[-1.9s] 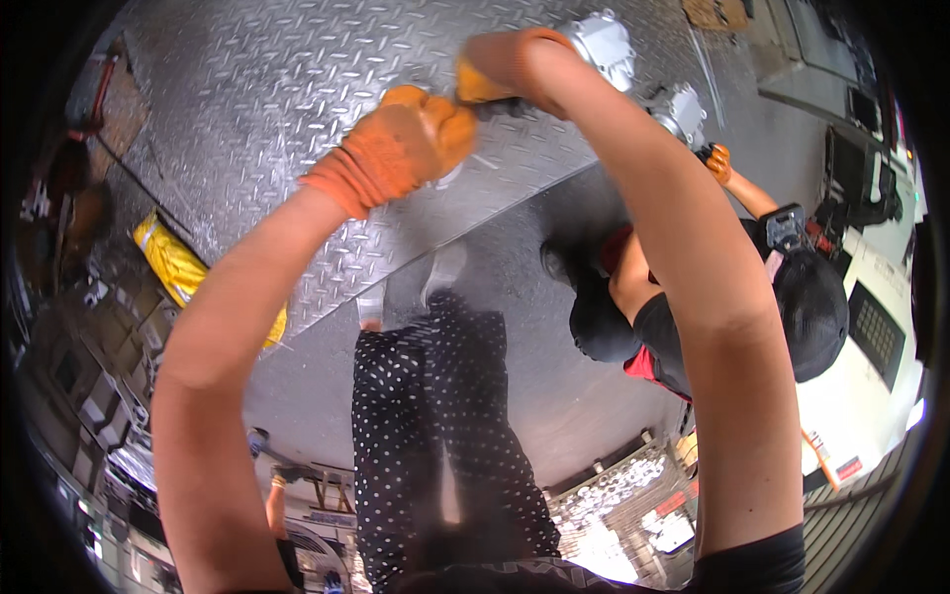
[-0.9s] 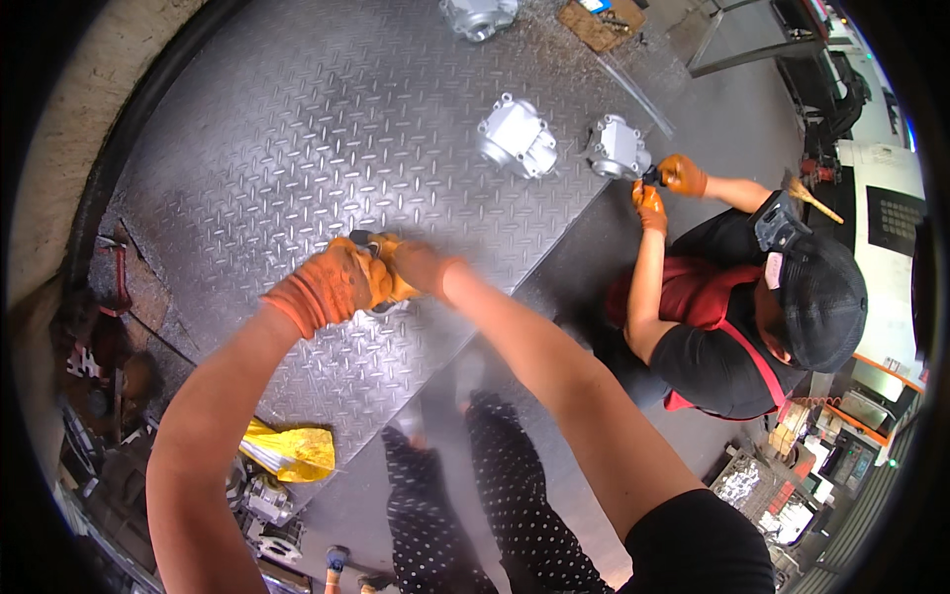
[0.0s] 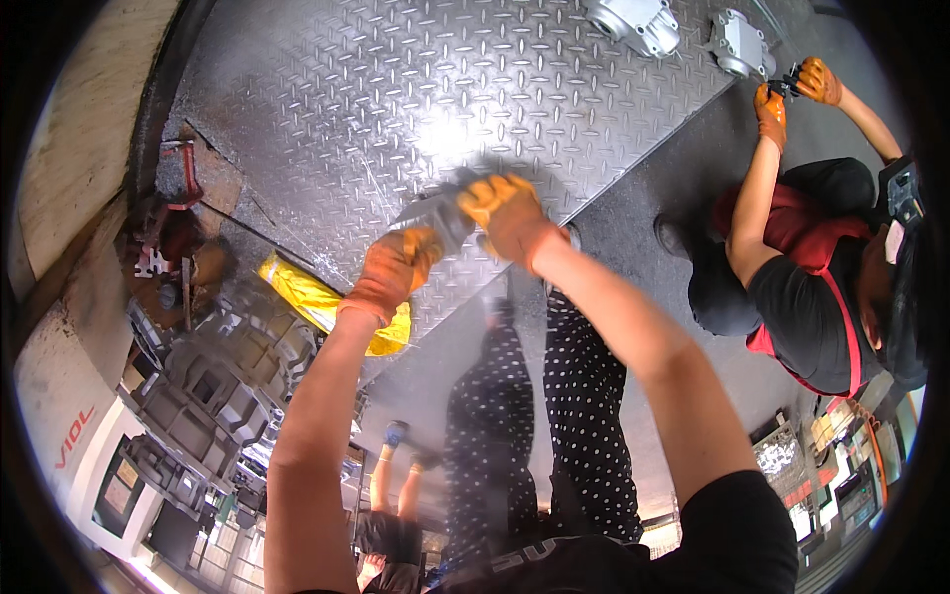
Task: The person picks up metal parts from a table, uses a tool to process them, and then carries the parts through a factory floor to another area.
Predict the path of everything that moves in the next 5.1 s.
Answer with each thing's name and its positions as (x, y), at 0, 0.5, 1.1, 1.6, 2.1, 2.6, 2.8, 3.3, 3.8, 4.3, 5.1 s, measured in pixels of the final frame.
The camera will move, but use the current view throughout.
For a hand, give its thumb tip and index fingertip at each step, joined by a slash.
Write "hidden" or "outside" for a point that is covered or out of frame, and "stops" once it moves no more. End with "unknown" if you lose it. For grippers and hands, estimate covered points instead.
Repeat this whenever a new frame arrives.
silver cast metal housing: (438, 220) (412, 234) (367, 284) (346, 260) (385, 218) (458, 78) (458, 60) stops
left hand: (425, 247)/(430, 244) (395, 248)/(404, 243) (346, 285)/(350, 273) (347, 273)/(352, 264) (406, 244)/(410, 221) (385, 168)/(381, 153) (372, 261)/(366, 250) (406, 264)/(392, 267) (406, 307)/(395, 297) (389, 387)/(387, 376) (403, 434)/(404, 417)
right hand: (478, 233)/(464, 198) (455, 246)/(423, 211) (398, 271)/(367, 243) (406, 334)/(410, 331) (434, 209)/(406, 231) (479, 76)/(467, 78) (499, 133)/(488, 136) (562, 325)/(550, 321) (618, 402)/(614, 393) (640, 492)/(637, 487) unknown

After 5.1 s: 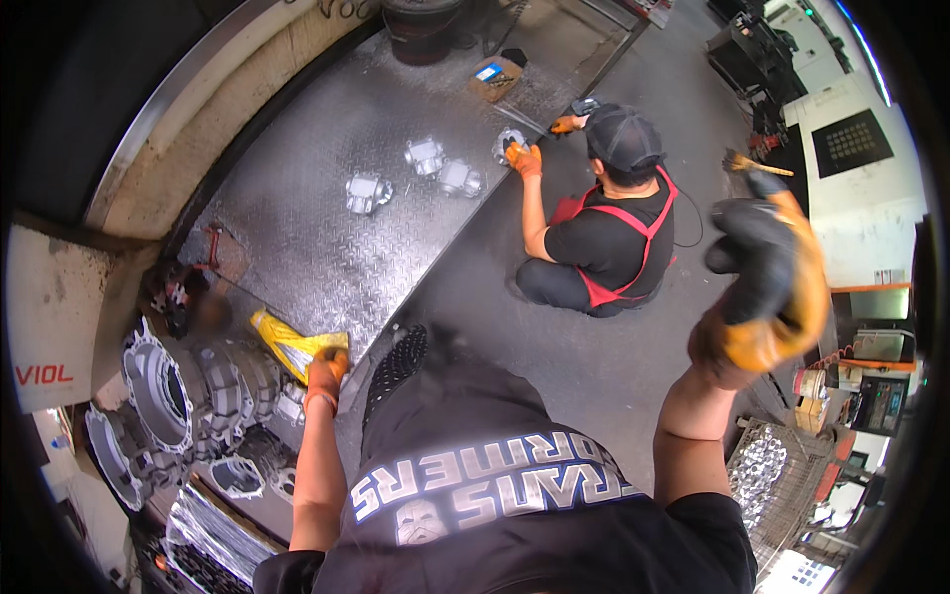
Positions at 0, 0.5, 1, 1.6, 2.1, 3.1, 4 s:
left hand: (341, 353)/(343, 352) (340, 362)/(342, 363) (387, 86)/(418, 50) unknown
right hand: (737, 257)/(733, 222) (549, 361)/(553, 363) unknown

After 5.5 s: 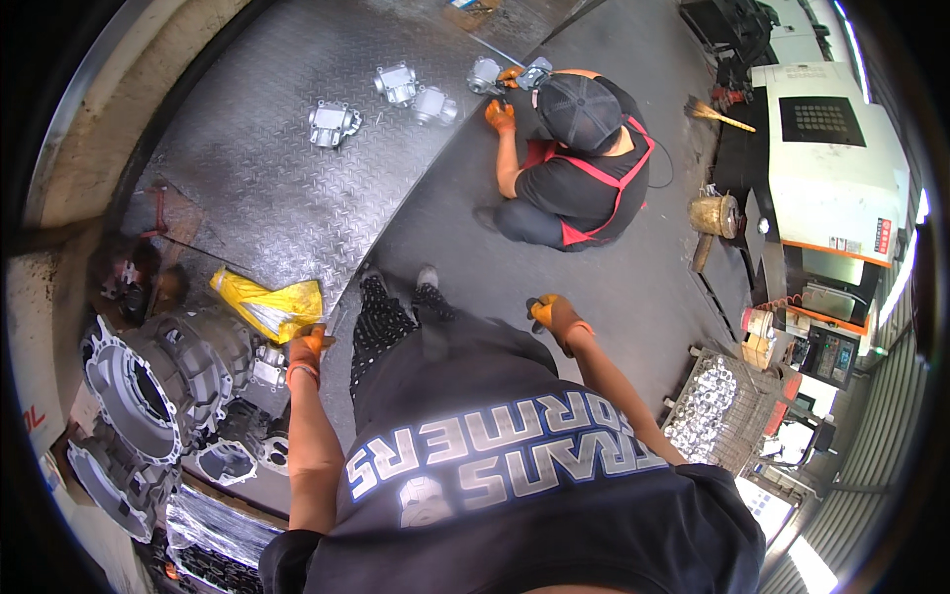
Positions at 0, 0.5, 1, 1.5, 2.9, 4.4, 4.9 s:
left hand: (320, 323)/(324, 325) (320, 317)/(321, 319) (324, 312)/(327, 313) (325, 317)/(328, 321) (323, 311)/(325, 313) (342, 248)/(341, 247) (302, 132)/(302, 141)
right hand: (533, 306)/(534, 314) (530, 311)/(529, 317) (536, 320)/(531, 317) (530, 305)/(529, 310) (527, 308)/(525, 309) (372, 141)/(368, 139) (337, 130)/(342, 136)

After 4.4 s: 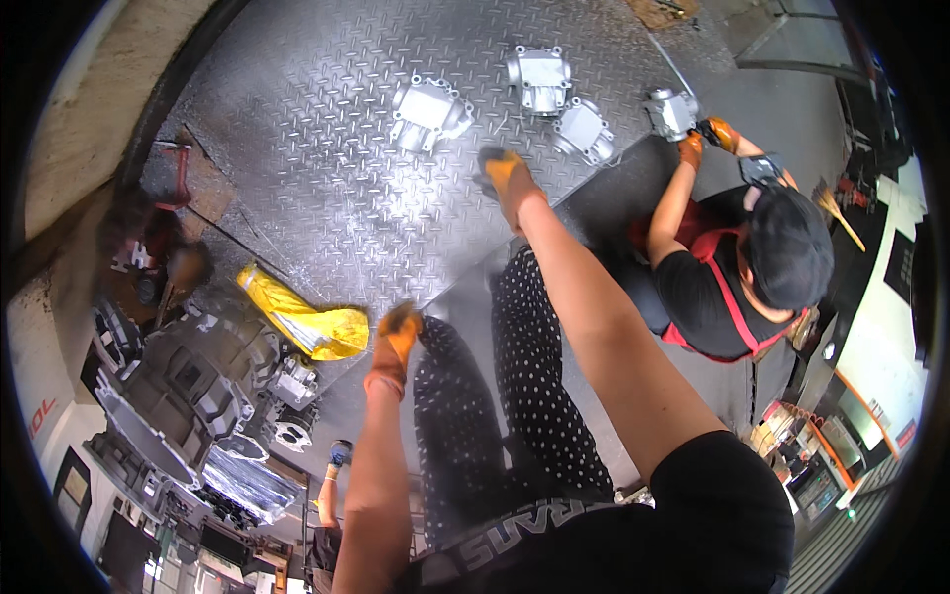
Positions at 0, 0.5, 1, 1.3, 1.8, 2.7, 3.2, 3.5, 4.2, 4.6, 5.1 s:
silver cast metal housing: (429, 114) (415, 117) (446, 143) (465, 135) (489, 166) (519, 211) (482, 210) (463, 253) (427, 248) (428, 279) (468, 283)
silver cast metal housing: (583, 131) (583, 131) (583, 131) (583, 131) (583, 131) (590, 139) (548, 151) (531, 156) (519, 185) (497, 180) (475, 217)
left hand: (408, 316)/(407, 307) (381, 115)/(381, 121) (421, 153)/(418, 149) (415, 164)/(417, 146) (482, 261)/(475, 203) (470, 214)/(501, 205) (426, 242)/(453, 224) (449, 280)/(448, 272) (412, 278)/(414, 259) (428, 308)/(431, 295) (475, 303)/(470, 285)
right hand: (484, 166)/(479, 156) (436, 122)/(440, 127) (485, 136)/(474, 135) (509, 124)/(502, 134) (546, 141)/(523, 144) (629, 192)/(626, 172) (552, 201)/(549, 193) (550, 195)/(572, 172) (531, 180)/(549, 166) (491, 198)/(515, 181) (485, 210)/(481, 195)

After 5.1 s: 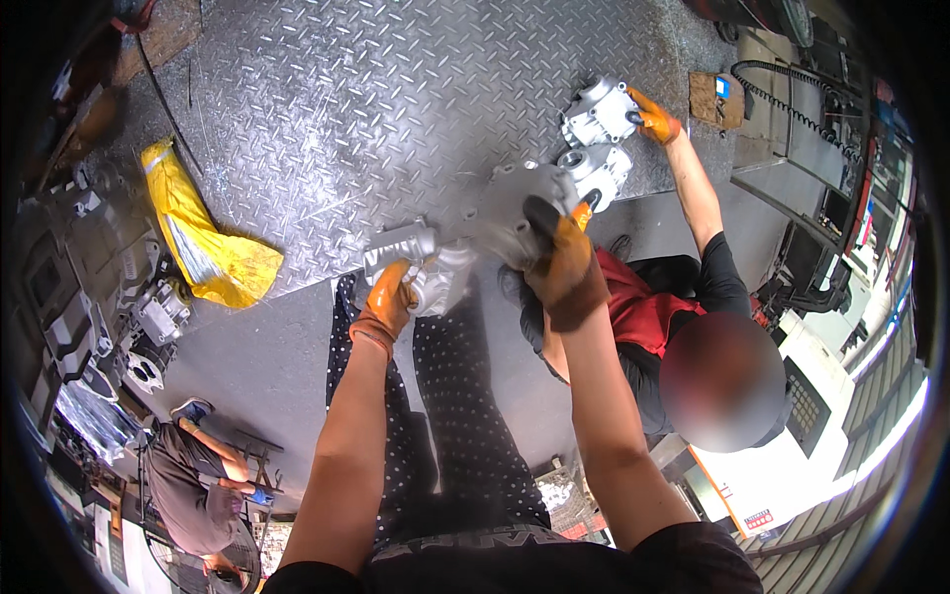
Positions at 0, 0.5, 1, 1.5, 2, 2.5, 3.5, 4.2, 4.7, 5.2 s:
silver cast metal housing: (416, 264) (439, 217) (447, 214) (350, 209) (368, 205) (380, 177) (450, 142) (362, 131) (564, 191) (651, 377)
silver cast metal housing: (517, 211) (502, 325) (455, 318) (367, 317) (374, 292) (394, 253) (428, 236) hidden hidden hidden
silver cast metal housing: (597, 172) (597, 172) (597, 172) (565, 212) (549, 223) (545, 249) (580, 304) (541, 377) (513, 475) (473, 552)
silver cast metal housing: (598, 114) (598, 114) (598, 114) (598, 114) (598, 114) (598, 114) (508, 218) (449, 239) (505, 248) (532, 387)
left hand: (413, 289)/(417, 268) (411, 242)/(437, 237) (376, 251)/(402, 249) (296, 292)/(331, 277) (318, 262)/(336, 248) (341, 208)/(351, 198) (451, 198)/(458, 171) (338, 182)/(344, 167) (534, 211)/(533, 211) (620, 395)/(608, 398)
right hand: (539, 211)/(534, 191) (535, 375)/(535, 339) (528, 358)/(512, 331) (576, 201)/(596, 200) (564, 221)/(567, 206) (575, 233)/(561, 216) (592, 307)/(570, 291) (560, 378)/(538, 323) (520, 486)/(538, 448) (441, 557)/(466, 528)

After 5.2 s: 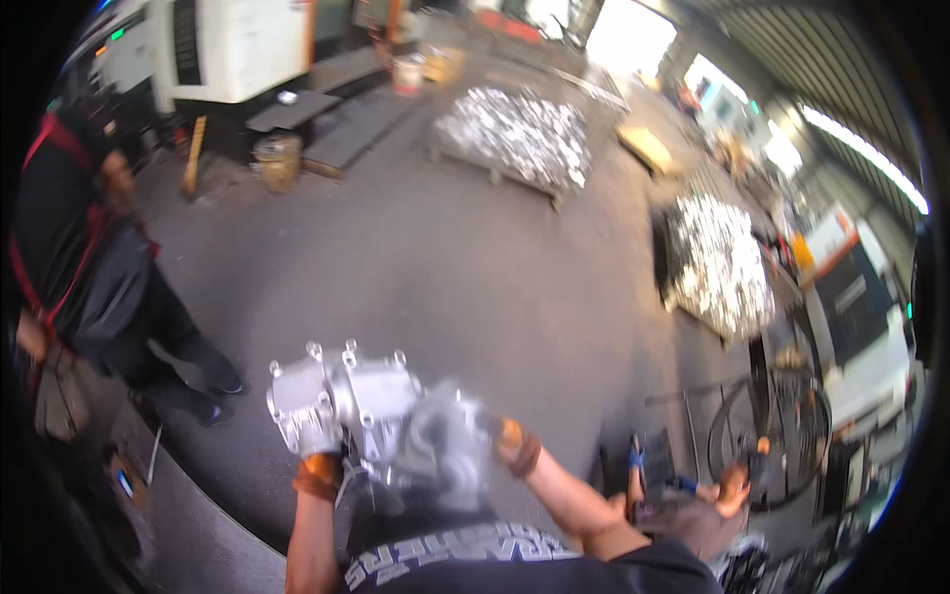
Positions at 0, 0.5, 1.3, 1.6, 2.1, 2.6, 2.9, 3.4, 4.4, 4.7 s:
silver cast metal housing: (304, 404) (479, 257) (635, 184) (645, 166) (649, 139) (637, 112) (625, 100) (601, 79) (598, 63) (608, 73)
silver cast metal housing: hidden (485, 323) (632, 208) (645, 184) (652, 152) (641, 121) (629, 109) hidden hidden hidden
silver cast metal housing: (442, 445) (580, 324) (679, 212) (683, 183) (679, 153) (663, 127) (649, 112) (625, 88) (610, 74) (621, 76)
silver cast metal housing: (374, 405) (568, 256) (679, 167) (680, 147) (676, 124) (658, 101) (645, 91) (619, 76) (610, 62) (621, 67)
left hand: (326, 406)/(333, 404) (493, 269)/(501, 269) (636, 186)/(641, 187) (647, 167)/(650, 168) (649, 140)/(653, 142) (639, 115)/(642, 115) (626, 103)/(628, 103) (604, 82)/(604, 83) (599, 64)/(600, 65) (608, 74)/(609, 75)
right hand: (482, 419)/(457, 411) (614, 312)/(590, 305) (696, 209)/(682, 210) (697, 181)/(686, 182) (690, 151)/(681, 152) (670, 123)/(662, 125) (656, 109)/(649, 112) (629, 86)/(623, 87) (614, 75)/(612, 75) (625, 77)/(623, 77)

